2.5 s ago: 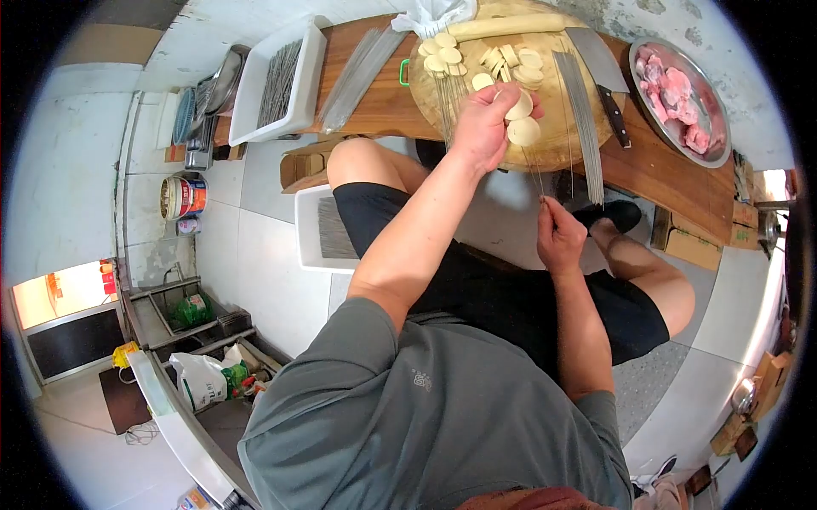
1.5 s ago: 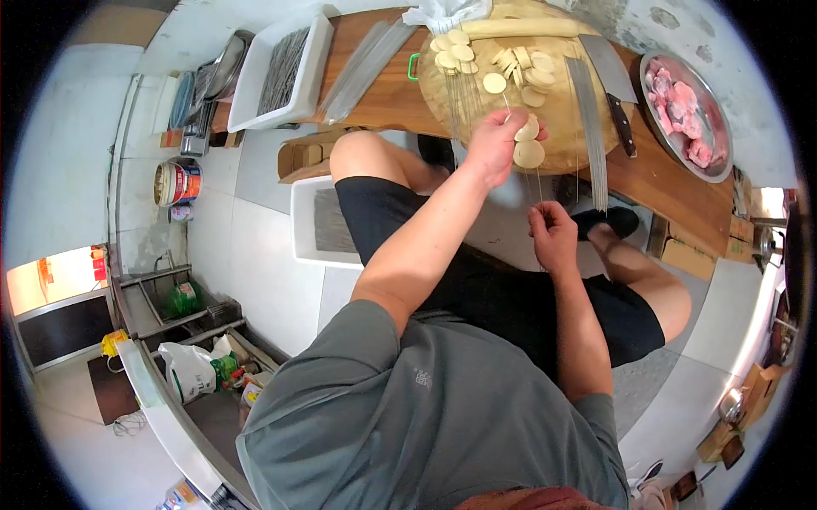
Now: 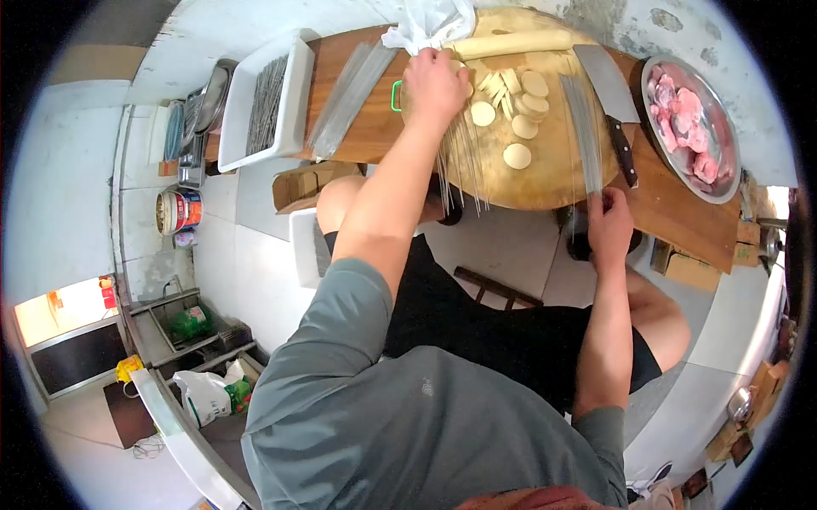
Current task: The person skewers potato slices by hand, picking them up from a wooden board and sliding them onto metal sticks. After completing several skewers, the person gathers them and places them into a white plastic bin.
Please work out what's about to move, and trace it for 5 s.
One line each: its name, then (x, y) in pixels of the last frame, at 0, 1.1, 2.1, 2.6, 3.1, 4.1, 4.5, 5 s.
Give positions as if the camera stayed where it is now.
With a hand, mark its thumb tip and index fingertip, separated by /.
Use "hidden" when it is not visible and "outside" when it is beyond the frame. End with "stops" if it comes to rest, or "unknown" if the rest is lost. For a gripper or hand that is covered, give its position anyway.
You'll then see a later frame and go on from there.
pair of thin metal skewers: hidden (536, 198) (525, 220) (524, 217) (521, 215) (536, 204) (521, 192) (522, 192)
round potato slice: (517, 156) (517, 139) (521, 146) (524, 151) (519, 149) (502, 135) (471, 109) (472, 106)
left hand: (466, 70)/(453, 58) (513, 140)/(519, 136) (496, 143)/(518, 139) (497, 149)/(520, 145) (491, 145)/(518, 143) (493, 147)/(506, 135) (458, 118)/(470, 108) (461, 116)/(472, 108)
right hand: (596, 195)/(606, 192) (549, 242)/(548, 246) (538, 259)/(536, 264) (535, 253)/(534, 257) (533, 253)/(533, 257) (544, 252)/(543, 248) (543, 257)/(539, 258) (543, 257)/(541, 261)

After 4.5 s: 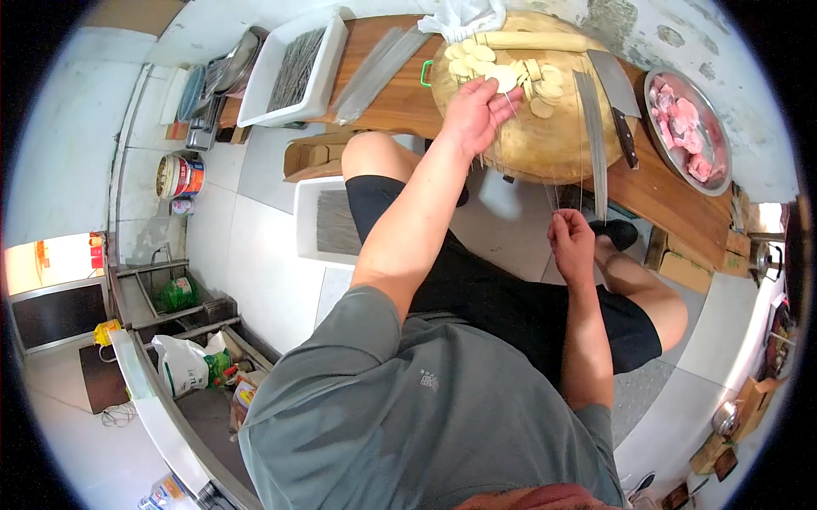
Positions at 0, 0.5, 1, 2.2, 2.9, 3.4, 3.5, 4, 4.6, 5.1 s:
pair of thin metal skewers: (539, 156) (539, 156) (542, 159) (544, 158) (551, 163) (566, 166) (567, 165) (568, 162) (574, 165) (576, 165)
round potato slice: (502, 79) (503, 76) (516, 83) (524, 97) (548, 136) (563, 144) (562, 143) (564, 141) (571, 144) (574, 145)
round potato slice: (506, 92) (506, 92) (506, 92) (506, 92) (506, 92) (506, 92) (506, 92) (509, 101) (543, 121) (547, 125)
left hand: (493, 80)/(503, 76) (496, 79)/(504, 75) (510, 87)/(520, 84) (511, 88)/(526, 93) (540, 129)/(549, 134) (513, 98)/(506, 87) (511, 99)/(505, 85) (513, 107)/(507, 91) (543, 130)/(538, 112) (545, 132)/(543, 118)
right hand: (556, 215)/(552, 217) (556, 216)/(553, 221) (555, 217)/(551, 221) (553, 216)/(548, 220) (555, 211)/(550, 213) (570, 209)/(564, 212) (570, 208)/(565, 211) (570, 206)/(564, 210) (573, 210)/(568, 212) (576, 210)/(570, 213)

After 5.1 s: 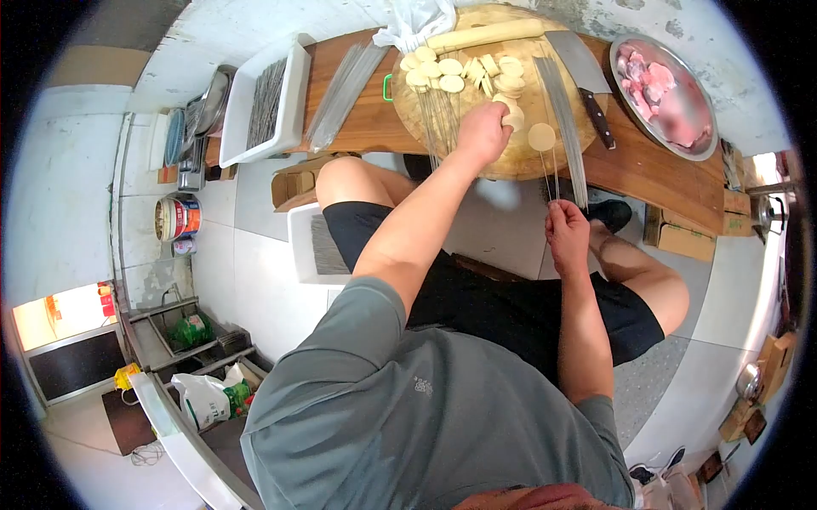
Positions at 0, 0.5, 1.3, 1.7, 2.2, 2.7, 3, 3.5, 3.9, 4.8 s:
pair of thin metal skewers: (546, 157) (523, 161) (514, 161) (517, 160) (520, 158) (522, 156) (523, 155) (521, 155) (525, 153) (529, 154)
round potato slice: (541, 136) (517, 145) (509, 149) (512, 148) (515, 147) (517, 143) (520, 142) (516, 142) (520, 138) (523, 140)
round potato slice: (512, 120) (486, 96) (473, 85) (477, 85) (489, 90) (494, 90) (502, 96) (497, 98) (510, 113) (514, 110)
left hand: (510, 128)/(506, 113) (475, 97)/(482, 95) (465, 89)/(471, 83) (472, 89)/(477, 82) (484, 96)/(491, 88) (478, 87)/(494, 87) (486, 94)/(501, 94) (481, 90)/(495, 92) (499, 106)/(508, 106) (514, 125)/(521, 119)
right hand: (553, 203)/(548, 206) (540, 210)/(536, 214) (534, 214)/(531, 219) (535, 214)/(532, 220) (533, 214)/(530, 220) (536, 210)/(532, 215) (536, 209)/(532, 214) (536, 209)/(531, 212) stops

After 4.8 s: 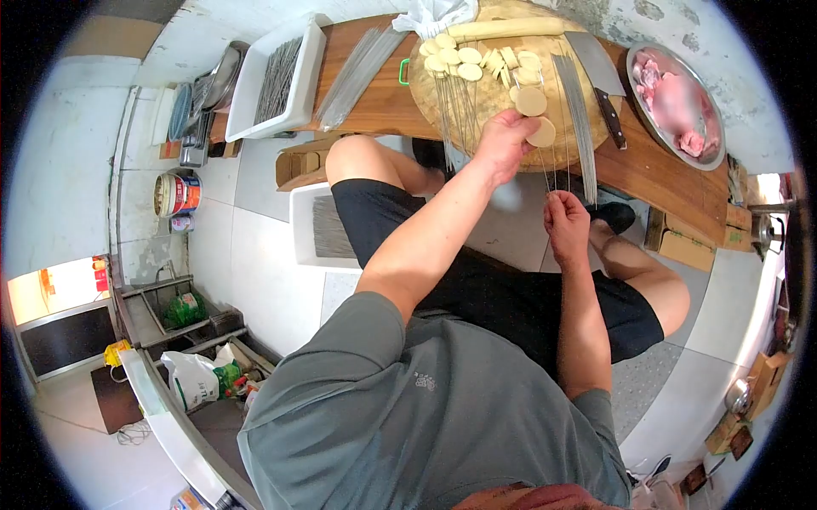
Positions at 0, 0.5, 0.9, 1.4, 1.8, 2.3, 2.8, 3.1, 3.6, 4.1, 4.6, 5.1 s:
pair of thin metal skewers: (544, 145) (541, 148) (541, 150) (540, 147) (519, 132) (512, 129) (512, 128) (514, 130) (515, 130) (518, 131) (522, 137) (525, 140)
round potato slice: (540, 131) (537, 135) (537, 136) (532, 127) (498, 89) (487, 79) (486, 77) (488, 77) (492, 78) (498, 81) (507, 95) (509, 98)
round potato slice: (531, 102) (530, 106) (532, 110) (522, 100) (483, 64) (472, 53) (472, 51) (474, 53) (479, 51) (486, 53) (497, 67) (498, 69)
left hand: (532, 115)/(539, 110) (518, 95)/(534, 101) (521, 103)/(534, 107) (526, 113)/(537, 114) (490, 77)/(501, 78) (488, 70)/(493, 66) (488, 69)/(491, 64) (491, 71)/(495, 66) (497, 75)/(499, 68) (507, 80)/(506, 71) (515, 92)/(518, 86) (510, 85)/(520, 89)
right hand: (550, 196)/(546, 198) (550, 199)/(545, 200) (549, 199)/(544, 200) (552, 198)/(550, 199) (545, 210)/(546, 196) stops

